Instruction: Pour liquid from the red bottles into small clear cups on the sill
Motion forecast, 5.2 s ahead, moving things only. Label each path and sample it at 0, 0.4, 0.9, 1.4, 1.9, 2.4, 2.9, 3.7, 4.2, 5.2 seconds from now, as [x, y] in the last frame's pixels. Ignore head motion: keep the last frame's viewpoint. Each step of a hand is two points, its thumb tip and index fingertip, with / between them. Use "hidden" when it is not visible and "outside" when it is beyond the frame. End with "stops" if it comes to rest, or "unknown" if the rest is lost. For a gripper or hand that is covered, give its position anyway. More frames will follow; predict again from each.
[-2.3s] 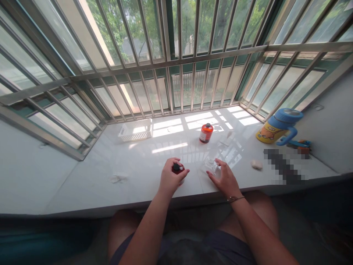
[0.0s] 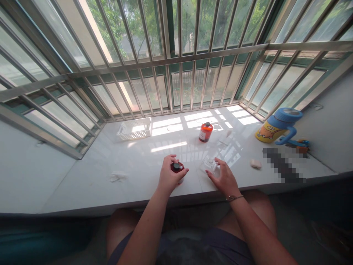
dark red bottle with black cap: [177, 170] [177, 171] [177, 170] [177, 170] [183, 155] [204, 146] stops
small clear container: [211, 166] [211, 165] [210, 165] [210, 165] [211, 167] [211, 167] [210, 168] [206, 173] stops
white pump top: [119, 177] [119, 177] [119, 177] [119, 177] [119, 177] [119, 177] [123, 176] [187, 159] [205, 156] [207, 167]
left hand: [187, 170]/[177, 164] [186, 168]/[181, 169] [186, 169]/[177, 164] [185, 168]/[179, 165] [192, 152]/[185, 149] [192, 149]/[183, 139] [120, 177]/[125, 170] [187, 163]/[185, 158] [205, 162]/[205, 156] [215, 177]/[204, 155]
right hand: [208, 171]/[215, 159] [208, 171]/[215, 159] [208, 171]/[215, 159] [207, 171]/[215, 159] [207, 171]/[215, 159] [207, 171]/[214, 160] [207, 172]/[214, 160] [205, 179]/[208, 165] [204, 178]/[208, 164] [212, 173]/[211, 161]

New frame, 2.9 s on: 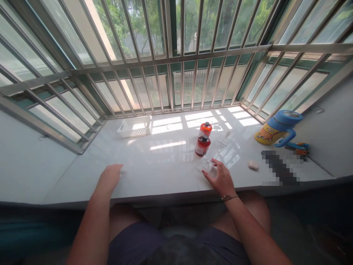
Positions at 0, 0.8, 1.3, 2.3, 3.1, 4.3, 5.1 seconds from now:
small clear container: [207, 168] [203, 172] [207, 170] [207, 169] [204, 172] [203, 171] [229, 148]
white pump top: [121, 172] [183, 157] [202, 154] [203, 165] [202, 169] [202, 168] hidden
left hand: [119, 173]/[123, 167] [183, 161]/[182, 156] [202, 161]/[202, 155] [212, 177]/[201, 154] [210, 180]/[200, 156] [207, 180]/[202, 157] [166, 183]/[165, 177]
right hand: [204, 171]/[212, 160] [201, 178]/[205, 164] [201, 177]/[205, 163] [208, 172]/[208, 160] [208, 179]/[212, 164] [201, 171]/[205, 162] [230, 147]/[232, 137]

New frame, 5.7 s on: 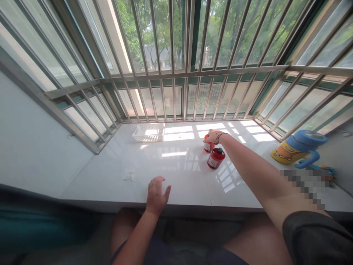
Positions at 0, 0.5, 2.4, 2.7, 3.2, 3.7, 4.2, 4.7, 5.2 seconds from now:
orange-red bottle: [208, 144] [166, 152] stops
small clear container: [249, 169] [237, 170] [237, 170] [237, 170] [237, 170] [235, 164] [227, 151] stops
small clear container: [241, 152] [241, 152] [241, 152] [241, 152] [176, 152] [181, 163] [181, 163] [182, 163] [241, 177]
right hand: [203, 142]/[208, 136] [199, 139]/[201, 132] unknown

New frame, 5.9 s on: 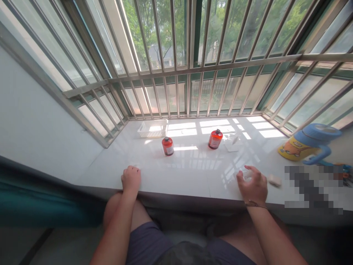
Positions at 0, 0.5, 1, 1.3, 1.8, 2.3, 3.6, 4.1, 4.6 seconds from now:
orange-red bottle: [168, 146] [168, 146] [168, 146] [168, 146] [168, 146] [168, 146] [168, 146] [169, 146] [185, 163]
white wipe: [135, 169] [152, 174] [159, 177] [186, 178] [220, 182] hidden [137, 173] [133, 171] [133, 171]
black bottle cap: [167, 139] [167, 139] [167, 139] [167, 139] [167, 139] [167, 139] [167, 139] [167, 139] [183, 156]
left hand: [139, 171]/[140, 172] [150, 175]/[150, 169] [164, 179]/[163, 170] [190, 182]/[190, 171] [227, 188]/[225, 175] [185, 165]/[181, 157] [135, 174]/[134, 172] [172, 145]/[164, 138] [191, 158]/[188, 154]

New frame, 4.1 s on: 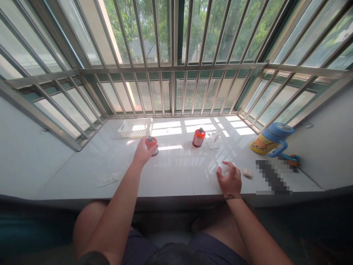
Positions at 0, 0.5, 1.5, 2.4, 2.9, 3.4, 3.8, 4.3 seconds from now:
orange-red bottle: [152, 146] [169, 164] [168, 167] stops
black bottle cap: [150, 139] [167, 157] [167, 161] stops
left hand: [156, 146]/[147, 138] [174, 159]/[172, 154] [176, 166]/[166, 158] [176, 166]/[171, 156] [176, 166]/[172, 156] [170, 163]/[168, 160] [171, 162]/[169, 160] [173, 162]/[167, 158]

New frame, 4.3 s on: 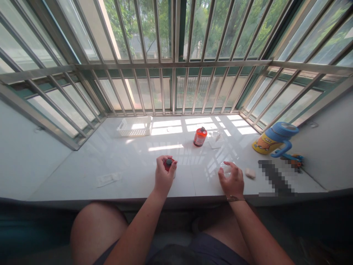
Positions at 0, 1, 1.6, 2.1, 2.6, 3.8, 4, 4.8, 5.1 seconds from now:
small clear container: [226, 170] [226, 170] [226, 170] [227, 170] [213, 169] [184, 197] [183, 195] [180, 194] [180, 193]
black bottle cap: [169, 162] [168, 161] [167, 161] [144, 167] [139, 172] stops
left hand: [175, 162]/[169, 158] [172, 163]/[170, 156] [171, 163]/[169, 159] [144, 170]/[145, 168] [143, 173]/[141, 169] [185, 197]/[185, 194] [185, 197]/[181, 193] [183, 203]/[180, 189] [184, 203]/[180, 189]
right hand: [221, 169]/[226, 163] [221, 169]/[226, 162] [221, 169]/[226, 162] [221, 169]/[226, 163] [209, 169]/[214, 162] [183, 200]/[182, 183] [181, 200]/[181, 182] [178, 199]/[183, 180] [178, 198]/[184, 180]

